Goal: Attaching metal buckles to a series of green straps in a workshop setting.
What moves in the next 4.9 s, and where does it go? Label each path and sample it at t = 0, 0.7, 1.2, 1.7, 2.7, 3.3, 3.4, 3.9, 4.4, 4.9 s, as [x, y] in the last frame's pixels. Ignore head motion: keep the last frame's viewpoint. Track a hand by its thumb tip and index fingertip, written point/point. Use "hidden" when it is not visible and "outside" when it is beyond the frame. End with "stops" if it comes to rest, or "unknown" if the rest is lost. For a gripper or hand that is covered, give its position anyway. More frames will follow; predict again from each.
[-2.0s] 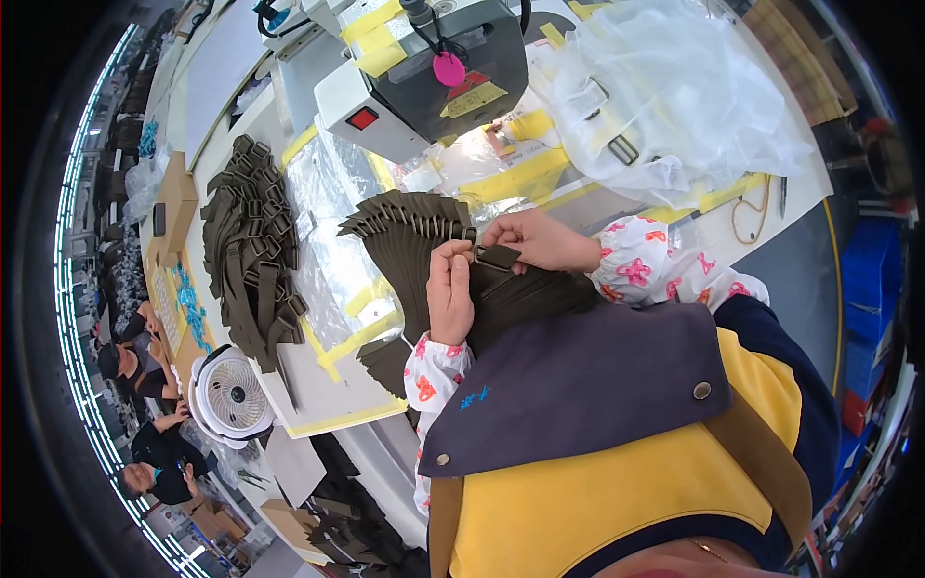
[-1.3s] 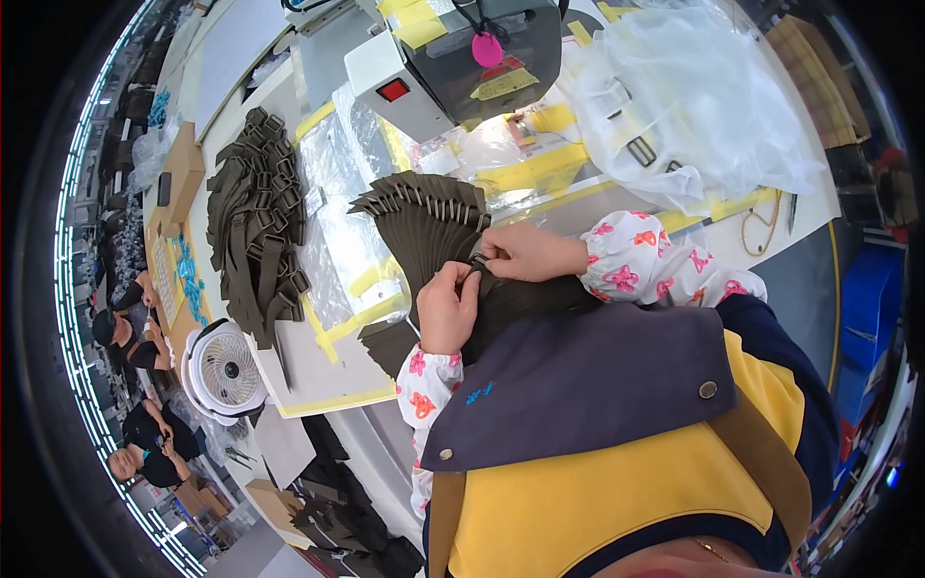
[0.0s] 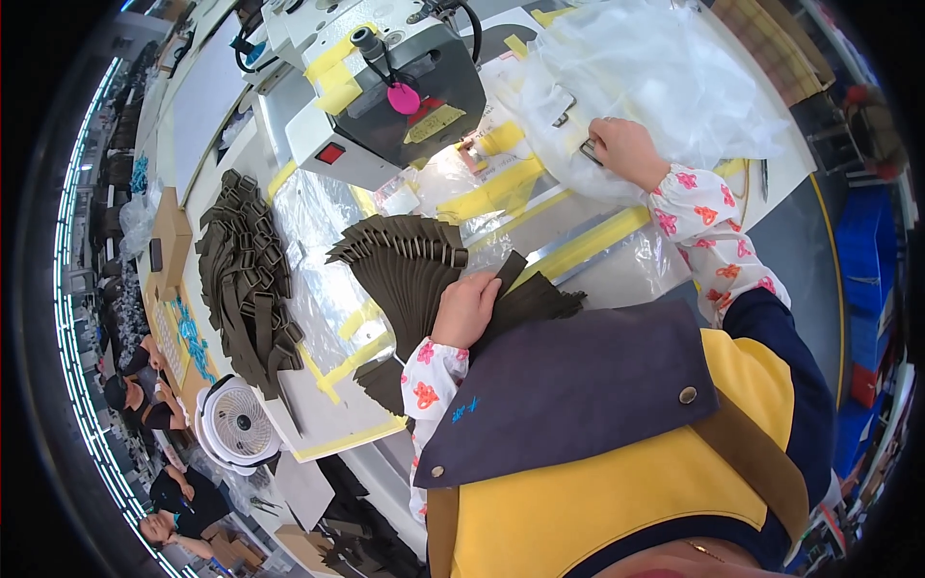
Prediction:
green webbing strap: [509, 272] [470, 276] [476, 276] [480, 282] [473, 268] [454, 275] [454, 275] [454, 275] hidden hidden
metal slide buckle: [591, 150] [550, 179] [489, 257] [464, 275] [456, 263] [457, 258] [457, 258] [457, 258] hidden hidden
green webbing strap: hidden hidden hidden hidden hidden [522, 291] [522, 291] [516, 284] [467, 265] [473, 273]
metal slide buckle: hidden [637, 165] [637, 165] [637, 165] [637, 165] [634, 161] [638, 156] [608, 149] [514, 265] [471, 275]
left hand: [497, 281]/[496, 278] [456, 278]/[455, 272] [461, 279]/[463, 271] [463, 284]/[455, 275] [473, 288]/[467, 286] [507, 288]/[503, 278] [505, 287]/[499, 280] [504, 285]/[504, 277] [450, 269]/[448, 264] [454, 277]/[454, 266]
right hand: [601, 147]/[604, 138] [557, 174]/[550, 186] [495, 250]/[488, 258] [474, 270]/[473, 272] [510, 243]/[509, 237] [639, 165]/[640, 157] [640, 161]/[643, 153] [618, 142]/[611, 152] [519, 263]/[519, 258] [472, 265]/[470, 274]

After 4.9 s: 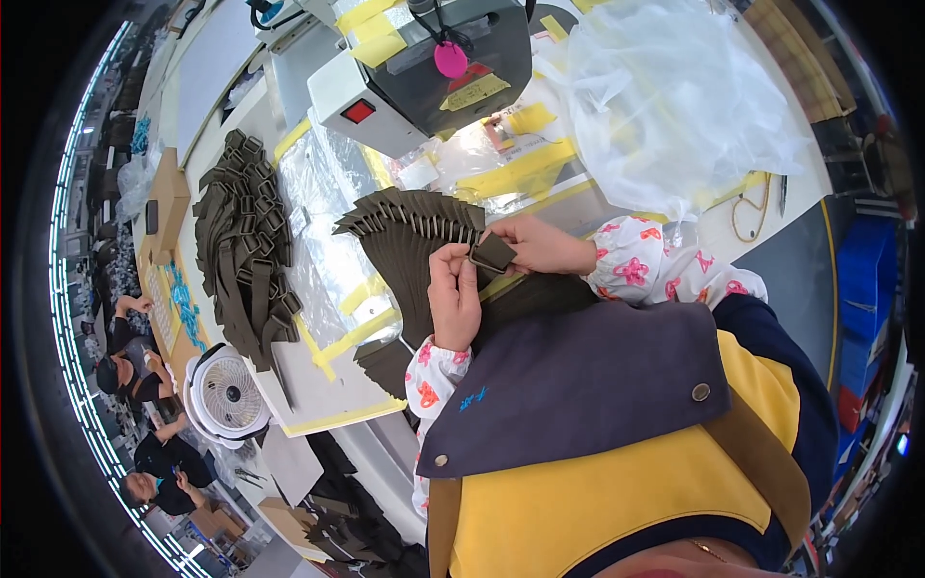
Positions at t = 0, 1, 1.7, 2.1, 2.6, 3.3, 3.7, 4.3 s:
green webbing strap: [491, 257] [479, 295] [491, 257] [491, 257] hidden hidden hidden hidden
metal slide buckle: [487, 259] [470, 280] [484, 248] [484, 248] hidden hidden hidden hidden
green webbing strap: hidden hidden [530, 268] [528, 270] [516, 247] [511, 276] [491, 276] [477, 294]
metal slide buckle: hidden hidden hidden hidden [570, 190] [521, 270] [489, 258] [474, 273]
left hand: [470, 260]/[470, 248] [466, 283]/[458, 277] [519, 279]/[518, 266] [518, 273]/[517, 266] [511, 248]/[505, 247] [497, 264]/[500, 258] [481, 267]/[481, 259] [463, 286]/[455, 288]
right hand: [488, 249]/[485, 258] [487, 284]/[491, 275] [593, 92]/[598, 85] [598, 87]/[599, 81] [581, 184]/[579, 181] [522, 253]/[515, 247] [488, 261]/[483, 257] [484, 281]/[490, 274]

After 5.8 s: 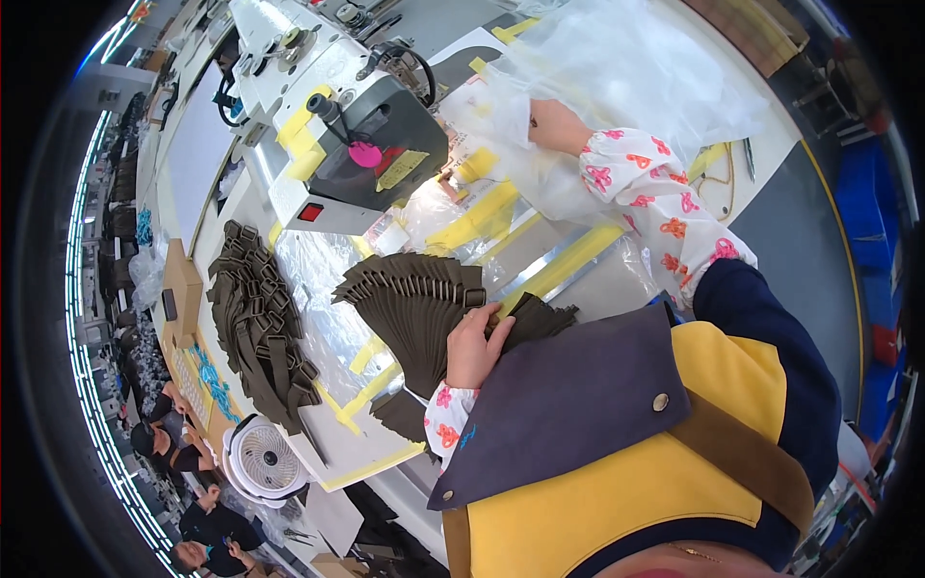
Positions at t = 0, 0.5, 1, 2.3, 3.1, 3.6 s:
green webbing strap: [517, 311] [497, 299] [474, 311] [482, 318] [454, 339] [480, 314]
metal slide buckle: hidden [552, 186] [491, 288] [471, 313] [450, 331] [472, 313]
left hand: [506, 319]/[497, 309] [482, 302]/[481, 294] [456, 313]/[458, 309] [468, 323]/[462, 313] [452, 328]/[442, 321] [460, 324]/[452, 310]
right hand: [521, 128]/[526, 120] [569, 187]/[552, 184] [496, 283]/[483, 271] [473, 307]/[470, 306] [465, 329]/[473, 328] [573, 206]/[561, 173]

